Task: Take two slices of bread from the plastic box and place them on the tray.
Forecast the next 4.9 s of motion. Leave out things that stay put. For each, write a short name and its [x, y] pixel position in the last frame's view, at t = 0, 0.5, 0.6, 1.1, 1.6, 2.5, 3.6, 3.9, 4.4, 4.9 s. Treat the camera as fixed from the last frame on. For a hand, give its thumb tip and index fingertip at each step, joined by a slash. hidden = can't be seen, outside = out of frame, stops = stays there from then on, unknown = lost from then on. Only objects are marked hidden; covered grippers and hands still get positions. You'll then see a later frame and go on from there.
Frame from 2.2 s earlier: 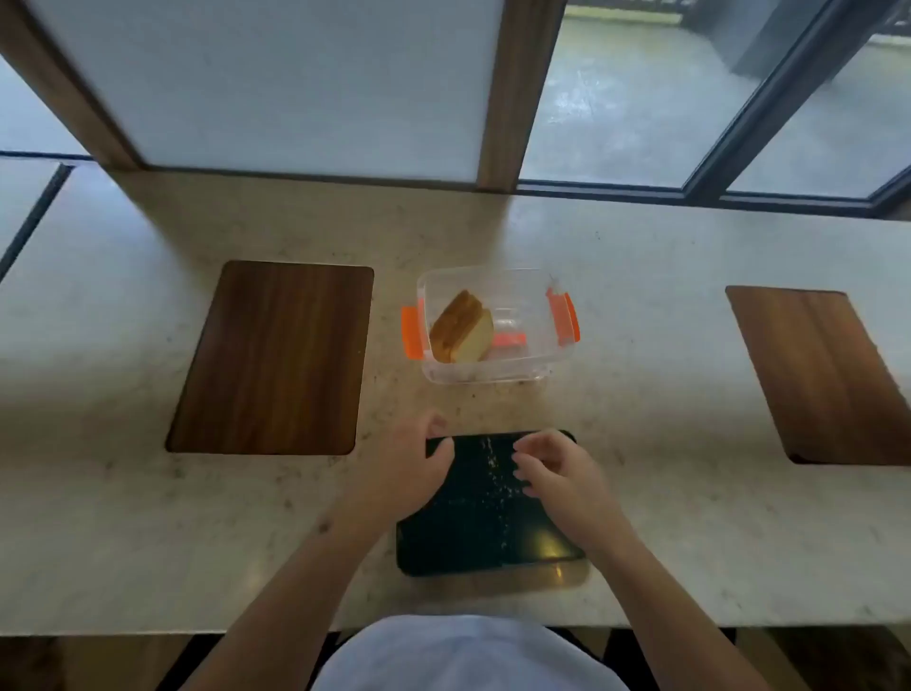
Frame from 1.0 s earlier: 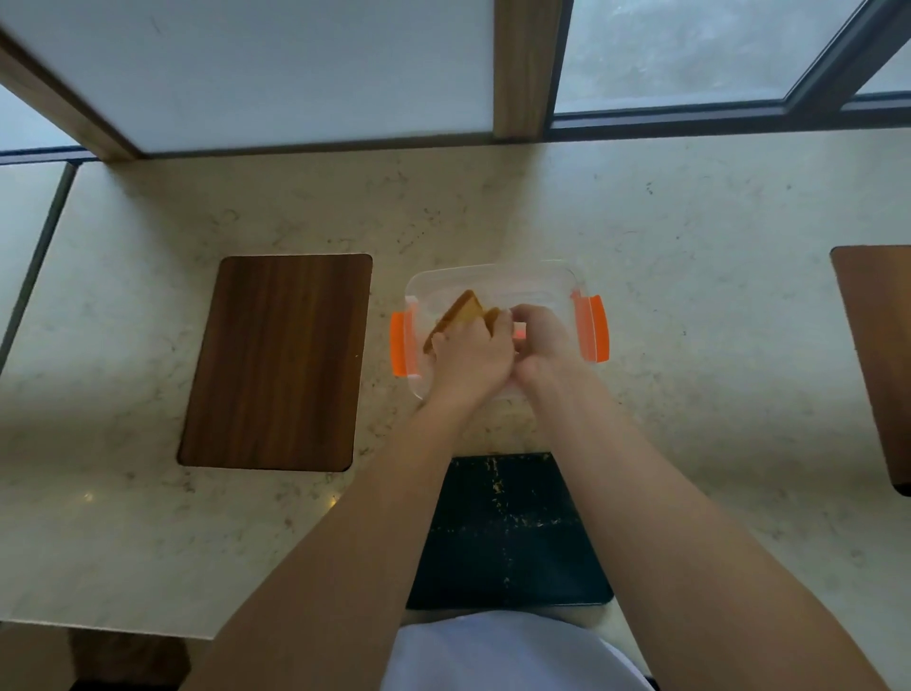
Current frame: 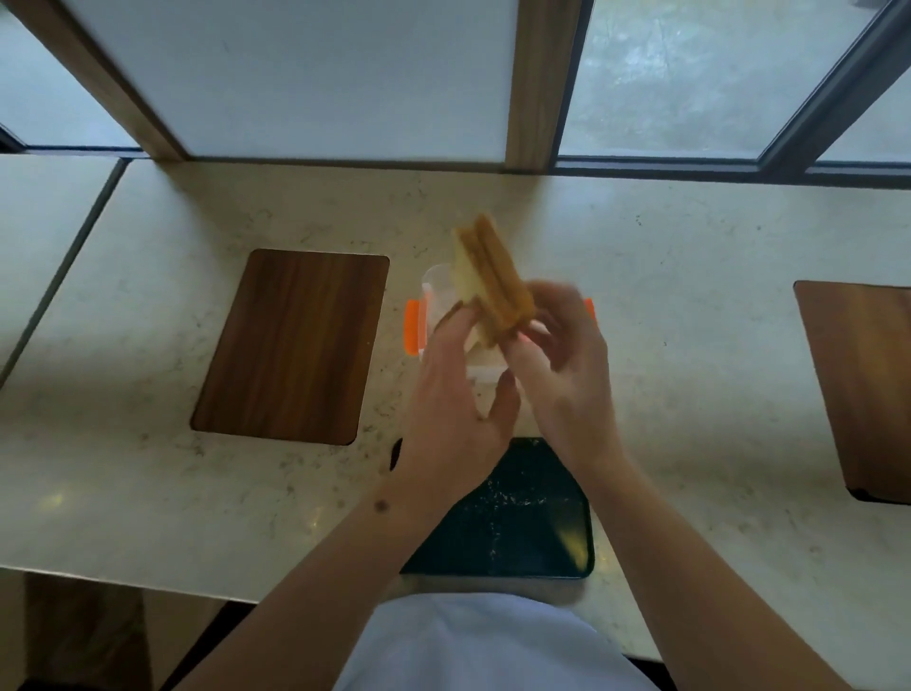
browned end slice of bread: [504, 271] [473, 533] [473, 534] [479, 514] [433, 470] [415, 474] [416, 459] [429, 466] stops
pale slice of bread: [483, 279] [457, 534] [455, 536] [410, 513] [368, 527] [348, 516] [362, 517] [395, 510] [430, 522] [429, 529]
left hand: [520, 373]/[486, 302] [476, 524]/[459, 489] [473, 525]/[457, 487] [395, 502]/[384, 479] [346, 524]/[343, 507] [329, 508]/[324, 495] [348, 511]/[338, 495] [381, 526]/[354, 482] [394, 531]/[392, 524] [388, 536]/[393, 519]
right hand: [503, 331]/[505, 299] [457, 503]/[467, 505] [460, 504]/[467, 505] [502, 496]/[503, 506] [419, 435]/[425, 439] [425, 503]/[430, 455] [414, 484]/[428, 425] [445, 499]/[449, 509] [466, 507]/[471, 494] [466, 520]/[468, 504]

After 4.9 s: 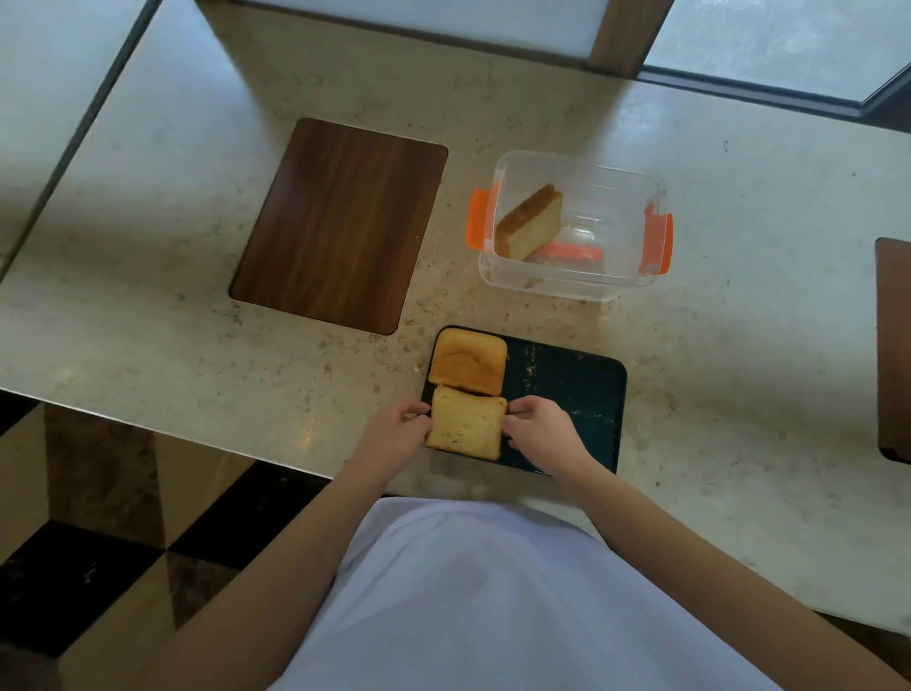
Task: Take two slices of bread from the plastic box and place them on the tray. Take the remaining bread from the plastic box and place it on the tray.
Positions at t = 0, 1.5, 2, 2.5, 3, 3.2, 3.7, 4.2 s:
pale slice of bread: [532, 227] [532, 227] [532, 227] [534, 232] [547, 236] [569, 215] [594, 210] [537, 303]
pale slice of bread: [524, 214] [524, 214] [524, 219] [524, 223] [540, 227] [557, 208] [574, 205] [523, 298]
left hand: [427, 422]/[430, 410] [432, 410]/[437, 401] [560, 186]/[564, 206] [591, 133]/[561, 190] [589, 169]/[548, 212] [592, 170]/[572, 205] [565, 165]/[599, 172] [536, 276]/[538, 292]
right hand: [504, 419]/[505, 408] [487, 428]/[496, 417] [583, 230]/[561, 236] [576, 188]/[533, 237] [597, 177]/[544, 225] [612, 162]/[561, 209] [578, 268]/[622, 215] [531, 321]/[547, 313]

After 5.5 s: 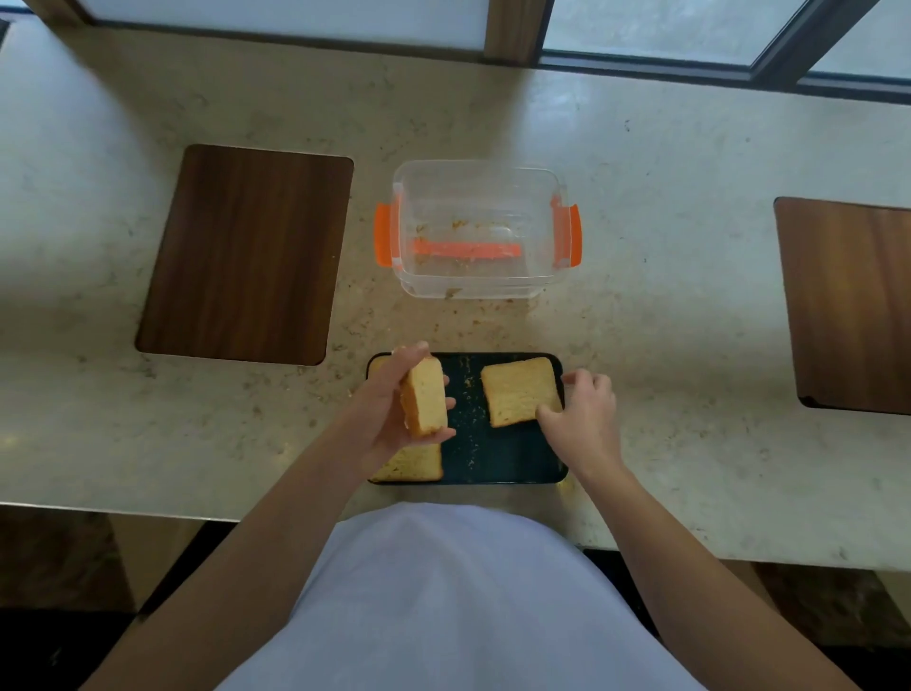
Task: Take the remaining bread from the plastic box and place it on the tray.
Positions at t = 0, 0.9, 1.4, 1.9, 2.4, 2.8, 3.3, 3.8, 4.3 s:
pale slice of bread: [424, 395] [435, 371] [436, 382] [440, 384] [442, 390] [465, 420] [516, 459] [528, 451] [529, 451]
left hand: [428, 350]/[440, 365] [421, 373]/[422, 356] [414, 379]/[418, 370] [416, 382]/[423, 373] [418, 392]/[425, 380] [440, 421]/[440, 402] [501, 457]/[481, 428] [499, 441]/[484, 416] [504, 434]/[495, 417]
right hand: [544, 407]/[564, 378] [512, 415]/[531, 369] [515, 415]/[533, 373] [512, 412]/[526, 370] [512, 388]/[531, 363] [509, 429]/[505, 416] [552, 469]/[553, 461] [568, 471]/[563, 451] [567, 471]/[561, 468]

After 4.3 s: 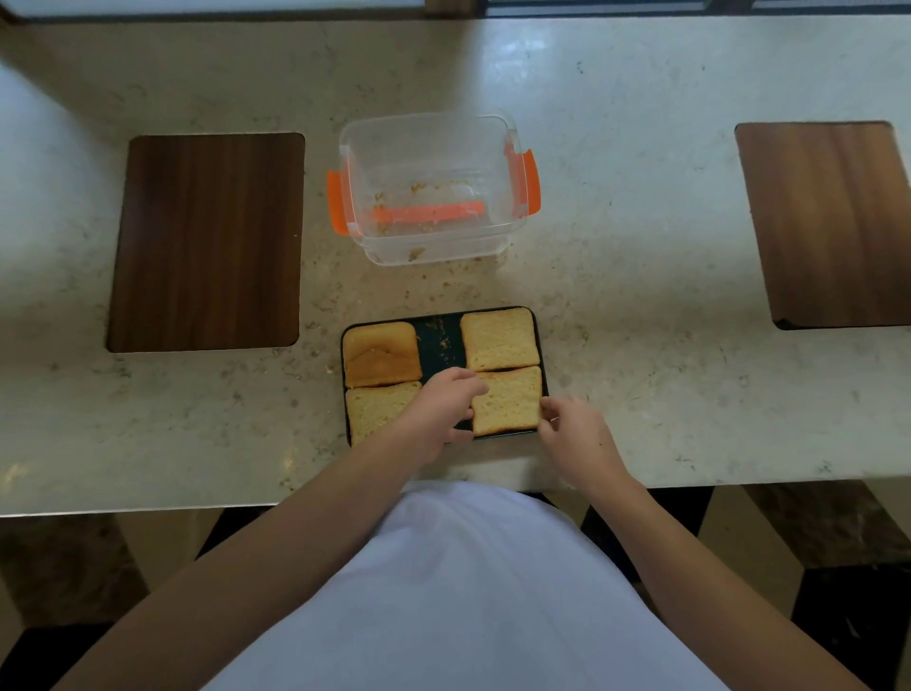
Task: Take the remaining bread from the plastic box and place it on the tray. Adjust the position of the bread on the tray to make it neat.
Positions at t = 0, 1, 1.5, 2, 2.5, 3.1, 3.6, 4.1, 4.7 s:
left hand: [481, 387]/[473, 374] [338, 366]/[350, 375] [341, 352]/[354, 369] [360, 349]/[362, 364] [339, 395]/[351, 404] [348, 408]/[351, 414] [359, 386]/[368, 400] [474, 321]/[473, 323] [448, 329]/[448, 335]
right hand: [549, 417]/[544, 416] [408, 367]/[427, 350] [412, 363]/[423, 352] [428, 363]/[437, 353] [428, 395]/[433, 391] [420, 414]/[423, 415] [448, 396]/[454, 404] [526, 347]/[530, 356] [510, 345]/[520, 351]

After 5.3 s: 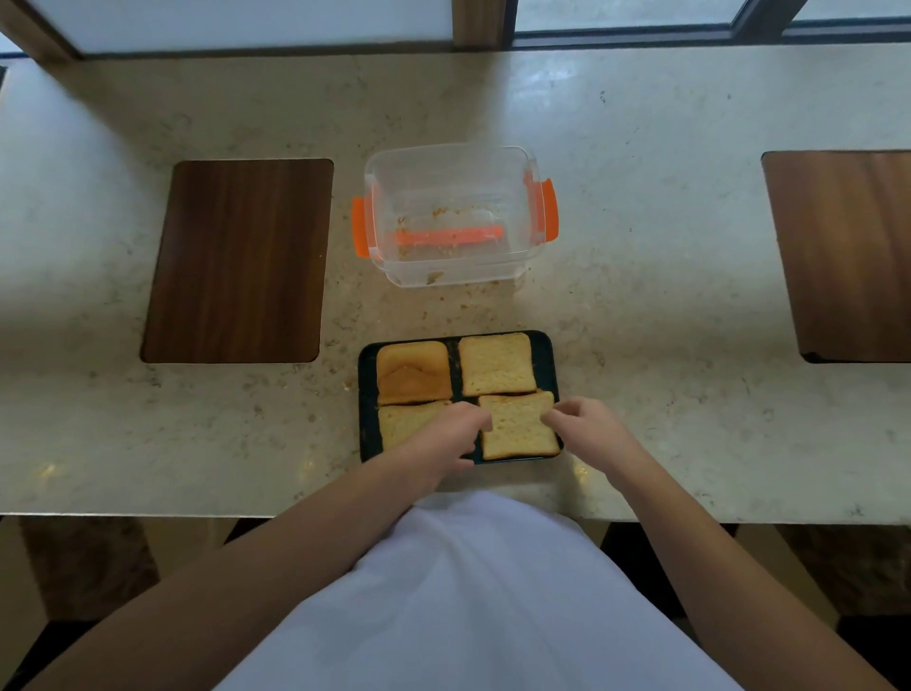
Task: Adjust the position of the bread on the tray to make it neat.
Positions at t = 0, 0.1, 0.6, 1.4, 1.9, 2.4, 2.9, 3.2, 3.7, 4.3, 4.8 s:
left hand: [485, 427]/[482, 415] [486, 427]/[483, 413] [457, 410]/[462, 408] [375, 389]/[382, 378] [378, 390]/[385, 383] [480, 387]/[466, 367] [488, 383]/[474, 360] [493, 378]/[480, 362] [479, 383]/[474, 367] [417, 421]/[418, 383] [446, 521]/[432, 458]
right hand: [546, 414]/[554, 424] [542, 416]/[554, 420] [529, 406]/[537, 407] [425, 393]/[446, 388] [429, 395]/[438, 392] [527, 377]/[533, 374] [528, 385]/[530, 382] [529, 387]/[532, 384] [530, 393]/[540, 395] [462, 422]/[483, 386] [508, 519]/[518, 466]

